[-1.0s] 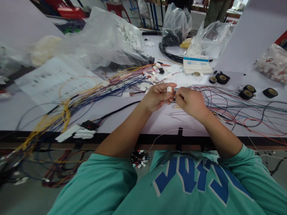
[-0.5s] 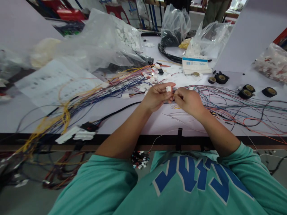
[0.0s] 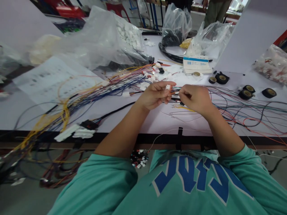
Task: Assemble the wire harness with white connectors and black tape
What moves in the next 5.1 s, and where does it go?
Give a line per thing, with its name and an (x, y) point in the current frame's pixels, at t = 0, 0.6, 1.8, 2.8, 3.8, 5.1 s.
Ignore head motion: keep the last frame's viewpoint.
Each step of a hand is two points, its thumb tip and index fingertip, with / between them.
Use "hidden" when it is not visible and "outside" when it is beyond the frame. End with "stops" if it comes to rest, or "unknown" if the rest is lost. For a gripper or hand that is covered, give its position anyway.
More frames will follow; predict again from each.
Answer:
small white connector with wires: (168, 87) (154, 85) (157, 93) (174, 97) (175, 97) (172, 95)
left hand: (171, 93)/(174, 86) (158, 89)/(158, 85) (159, 97)/(161, 93) (178, 96)/(175, 95) (176, 90)/(175, 102) (171, 91)/(171, 98)
right hand: (179, 94)/(178, 96) (177, 98)/(178, 98) (199, 81)/(198, 81) (185, 97)/(183, 99) (184, 98)/(182, 100) unknown

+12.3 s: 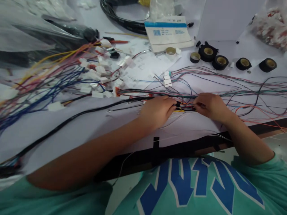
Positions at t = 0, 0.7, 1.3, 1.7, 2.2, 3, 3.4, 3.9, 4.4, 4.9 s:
right hand: (196, 105)/(194, 108) (195, 103)/(192, 105) (189, 106)/(187, 111) (188, 105)/(186, 108) (189, 106)/(184, 109) (185, 102)/(185, 106) (187, 105)/(184, 107) (188, 104)/(184, 107) (190, 108)/(186, 112) (191, 105)/(187, 109)

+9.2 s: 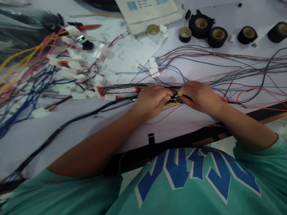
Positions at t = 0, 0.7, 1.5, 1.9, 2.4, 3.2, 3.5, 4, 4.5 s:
left hand: (169, 95)/(172, 97) (169, 95)/(173, 98) (169, 95)/(173, 98) (168, 95)/(172, 98) (170, 96)/(173, 99) (170, 102)/(167, 102) (171, 101)/(173, 100) (173, 102)/(175, 100) (174, 102)/(177, 101)

